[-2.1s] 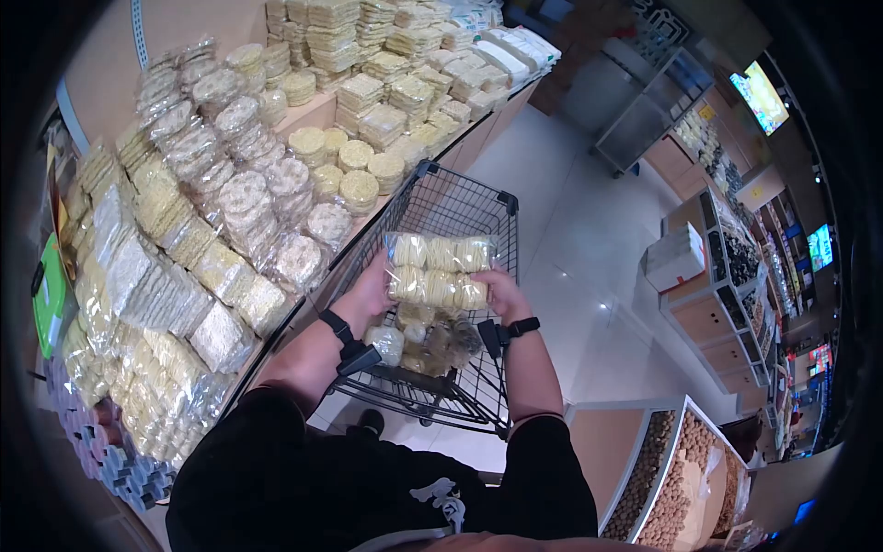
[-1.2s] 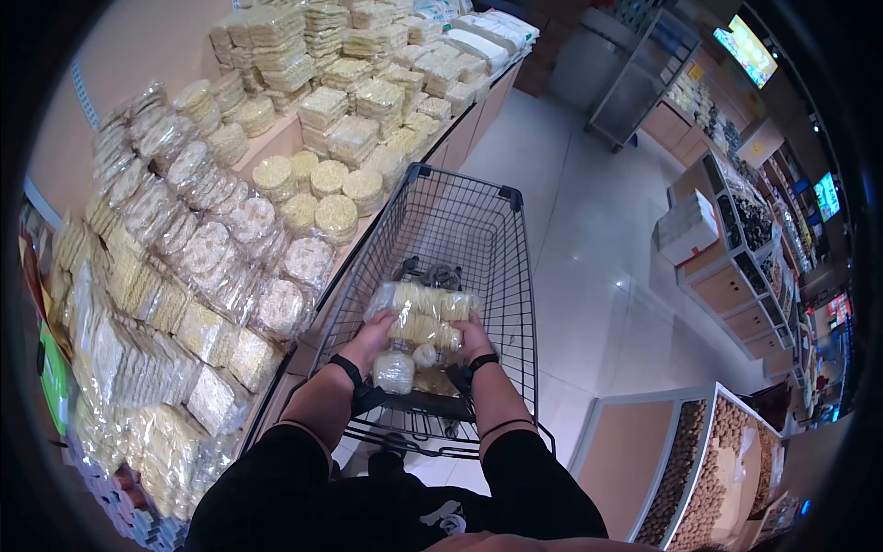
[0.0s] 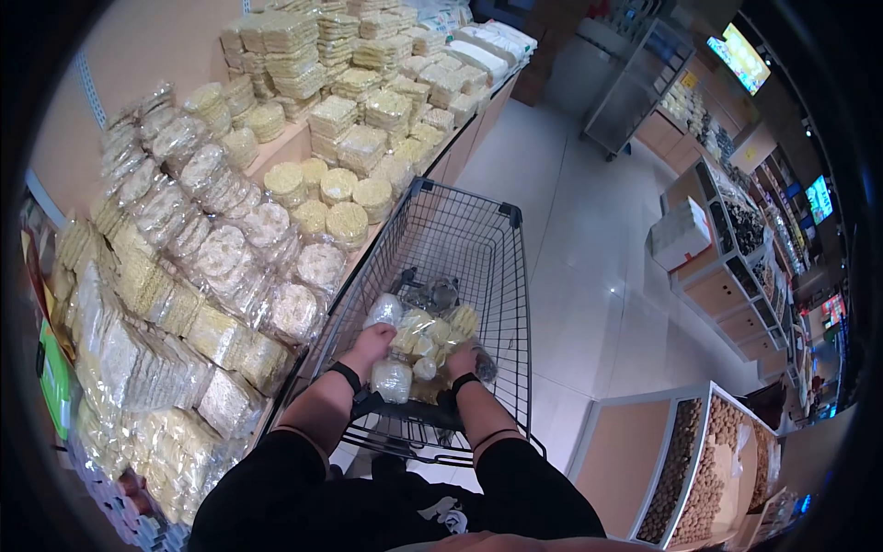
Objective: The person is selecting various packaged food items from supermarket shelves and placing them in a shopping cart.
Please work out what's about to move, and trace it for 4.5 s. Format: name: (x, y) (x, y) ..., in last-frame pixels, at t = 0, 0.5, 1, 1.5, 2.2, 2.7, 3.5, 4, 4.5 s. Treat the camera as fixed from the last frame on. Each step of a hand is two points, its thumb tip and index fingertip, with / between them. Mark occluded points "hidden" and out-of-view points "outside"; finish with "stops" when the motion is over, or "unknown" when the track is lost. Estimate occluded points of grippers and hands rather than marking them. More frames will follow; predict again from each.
wire shopping cart: (439, 315) (439, 315) (420, 335) (431, 332) (437, 345) (476, 327) (532, 256) (561, 208) (571, 179)
left hand: (394, 328)/(396, 325) (326, 396)/(328, 373) (300, 483)/(305, 463) (288, 475)/(294, 464) (287, 474)/(291, 466) (334, 448)/(337, 434) (429, 327)/(431, 323) (505, 254)/(502, 253) (536, 195)/(535, 196)
right hand: (447, 357)/(457, 350) (527, 349)/(521, 328) outside/(526, 530) (449, 512)/(467, 493) (455, 543)/(462, 523) (496, 508)/(500, 495) (561, 394)/(563, 375) (605, 311)/(614, 308) (616, 250)/(622, 248)

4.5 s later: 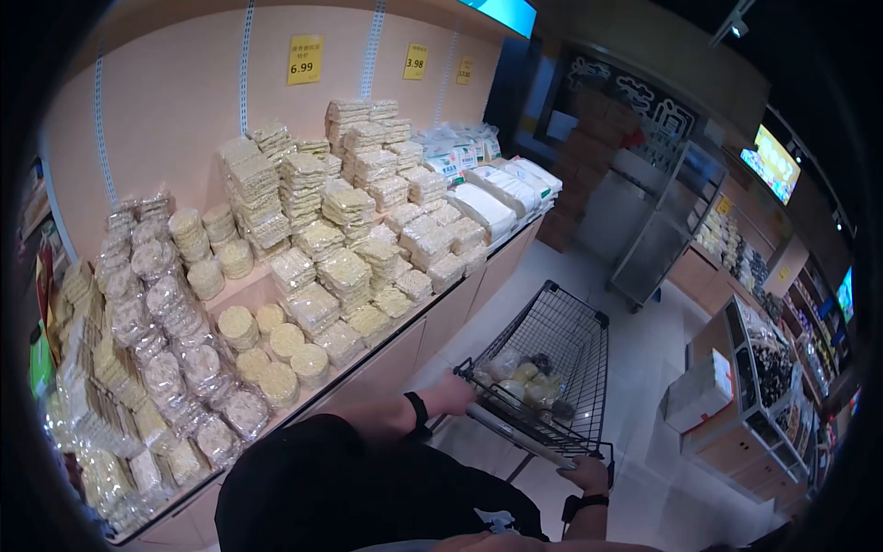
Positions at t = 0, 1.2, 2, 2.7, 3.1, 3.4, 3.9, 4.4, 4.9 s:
wire shopping cart: (541, 370) (562, 307) (549, 273) (541, 265) (538, 247) (536, 245) (540, 239) (542, 244) (547, 256)
left hand: (460, 407)/(462, 405) (497, 331)/(498, 332) (499, 288)/(506, 289) (491, 274)/(494, 273) (485, 246)/(491, 248) (461, 226)/(460, 227) (469, 230)/(464, 222) (468, 238)/(460, 223) (470, 242)/(463, 220)
right hand: (559, 474)/(572, 468) (582, 388)/(593, 386) (575, 342)/(587, 341) (562, 332)/(572, 333) (551, 293)/(547, 292) (540, 268)/(541, 269) (487, 250)/(481, 246) (530, 271)/(527, 272) (544, 296)/(542, 298)

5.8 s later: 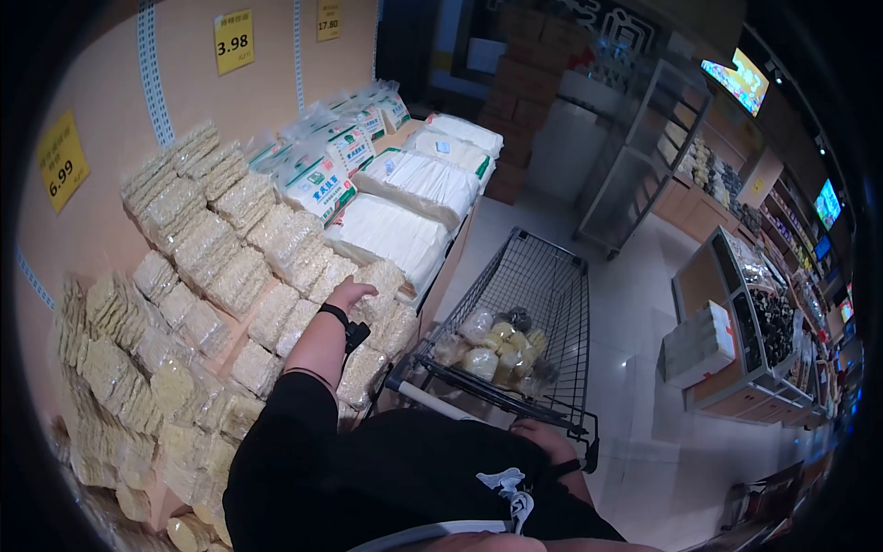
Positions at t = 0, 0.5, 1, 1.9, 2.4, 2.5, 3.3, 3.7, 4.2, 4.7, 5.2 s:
rectangular pack of wavy noodle cakes: (375, 287) (365, 273) (399, 306) (408, 358) (403, 361) (408, 364) (407, 384) (431, 382) (407, 375) (405, 371) (424, 363)
left hand: (374, 291)/(356, 280) (355, 283)/(358, 278) (341, 322)/(380, 319) (319, 358)/(364, 372) (310, 368)/(350, 371) (316, 372)/(354, 369) (313, 404)/(332, 386) (328, 392)/(360, 401) (306, 430)/(328, 407) (327, 411)/(350, 391) (351, 372)/(378, 367)
right hand: (515, 430)/(511, 428) (515, 430)/(513, 428) (510, 386)/(507, 360) (455, 360)/(437, 344) (444, 367)/(429, 339) (448, 371)/(433, 343) (451, 380)/(427, 387) (465, 396)/(443, 388) (454, 382)/(424, 388) (463, 380)/(429, 391) (489, 389)/(450, 390)

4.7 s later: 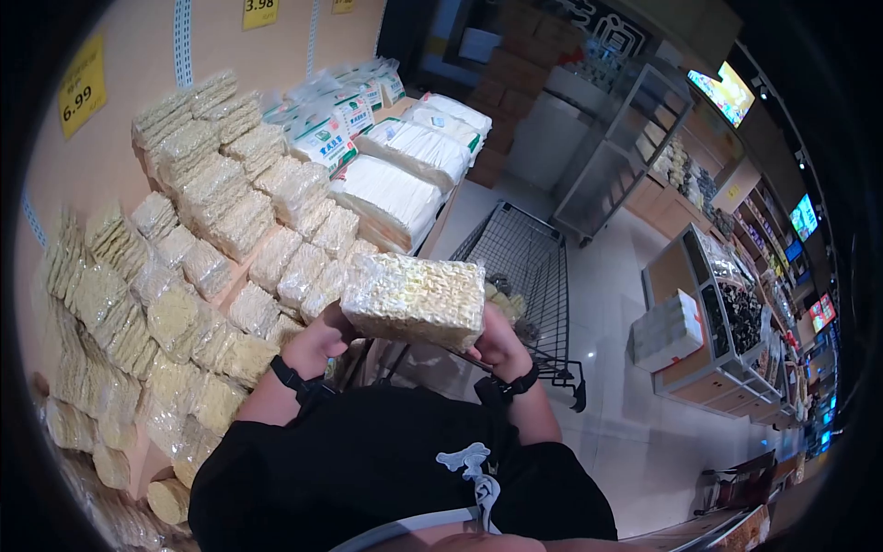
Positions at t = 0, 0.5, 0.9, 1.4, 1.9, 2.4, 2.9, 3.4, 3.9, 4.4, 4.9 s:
rectangular pack of wavy noodle cakes: (414, 298) (436, 289) (474, 286) (530, 298) (502, 279) (549, 283) (539, 314) (535, 313) (529, 301) (524, 303) (536, 304)
left hand: (357, 311)/(375, 297) (376, 281)/(398, 282) (417, 281)/(435, 281) (489, 291)/(496, 286) (476, 297)/(473, 291) (503, 282)/(527, 279) (496, 294)/(519, 302) (493, 299)/(513, 303) (485, 287)/(507, 292) (490, 286)/(509, 296) (491, 296)/(507, 301)
right hand: (477, 291)/(446, 302) (500, 300)/(465, 301) (531, 285)/(494, 282) (569, 280)/(540, 278) (583, 293)/(553, 272) (582, 306)/(562, 281) (582, 307)/(557, 299) (577, 306)/(554, 297) (573, 296)/(554, 281) (559, 291)/(535, 299) (574, 300)/(561, 280)

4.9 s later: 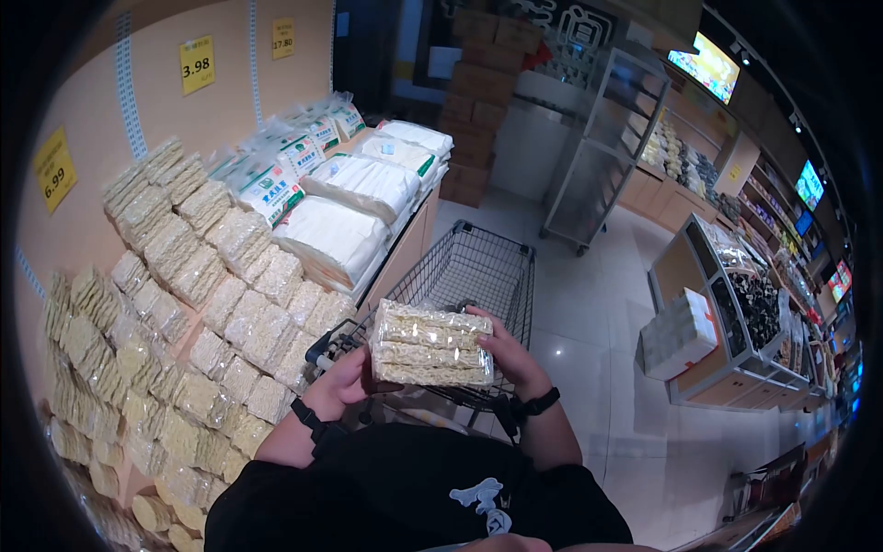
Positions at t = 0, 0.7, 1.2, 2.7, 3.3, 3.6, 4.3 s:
rectangular pack of wavy noodle cakes: (432, 345) (430, 365) (412, 366) (408, 305) (409, 300) (405, 301) (416, 296)
left hand: (375, 339)/(402, 342) (360, 338)/(397, 345) (349, 336)/(384, 342) (415, 307)/(401, 291) (408, 319)/(398, 292) (410, 320)/(399, 289) (352, 373)/(358, 359)
right hand: (476, 339)/(469, 313) (471, 358)/(463, 318) (445, 343)/(436, 303) (416, 298)/(422, 303) (420, 299)/(426, 298) (499, 310)/(497, 307) (544, 395)/(543, 398)

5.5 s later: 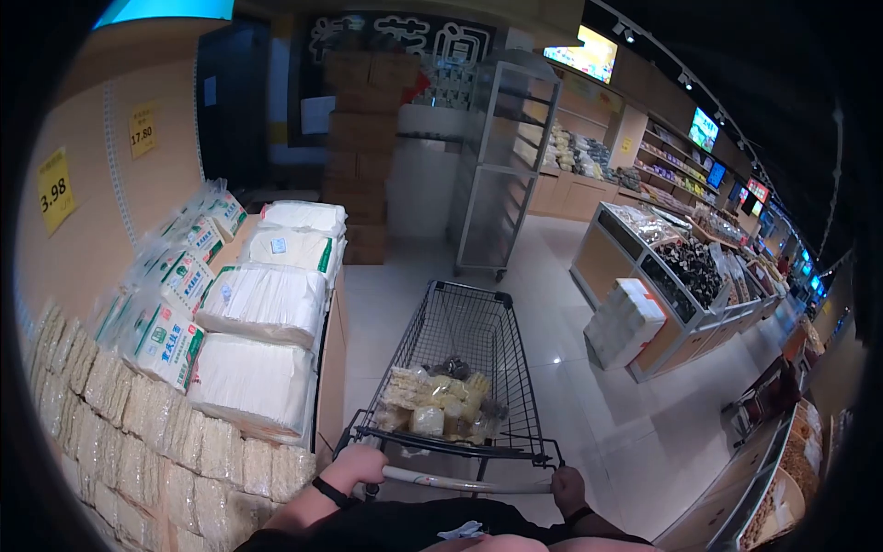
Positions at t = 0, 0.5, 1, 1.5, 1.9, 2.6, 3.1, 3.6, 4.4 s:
wire shopping cart: (455, 375) (493, 330) (513, 288) (529, 254) (549, 239) (572, 219) (573, 205) (571, 193) (569, 181)
left hand: (378, 477)/(378, 472) (421, 399)/(420, 394) (435, 310)/(437, 310) (468, 266)/(470, 268) (504, 250)/(503, 252) (550, 229)/(548, 231) (556, 215)/(554, 217) (558, 200)/(556, 202) (558, 183)/(557, 185)
right hand: (552, 478)/(554, 479) (571, 415)/(571, 419) (558, 351)/(561, 358) (564, 306)/(565, 312) (584, 280)/(585, 286) (610, 249)/(611, 253) (608, 229)/(609, 233) (605, 212)/(605, 216) (596, 196)/(598, 200)

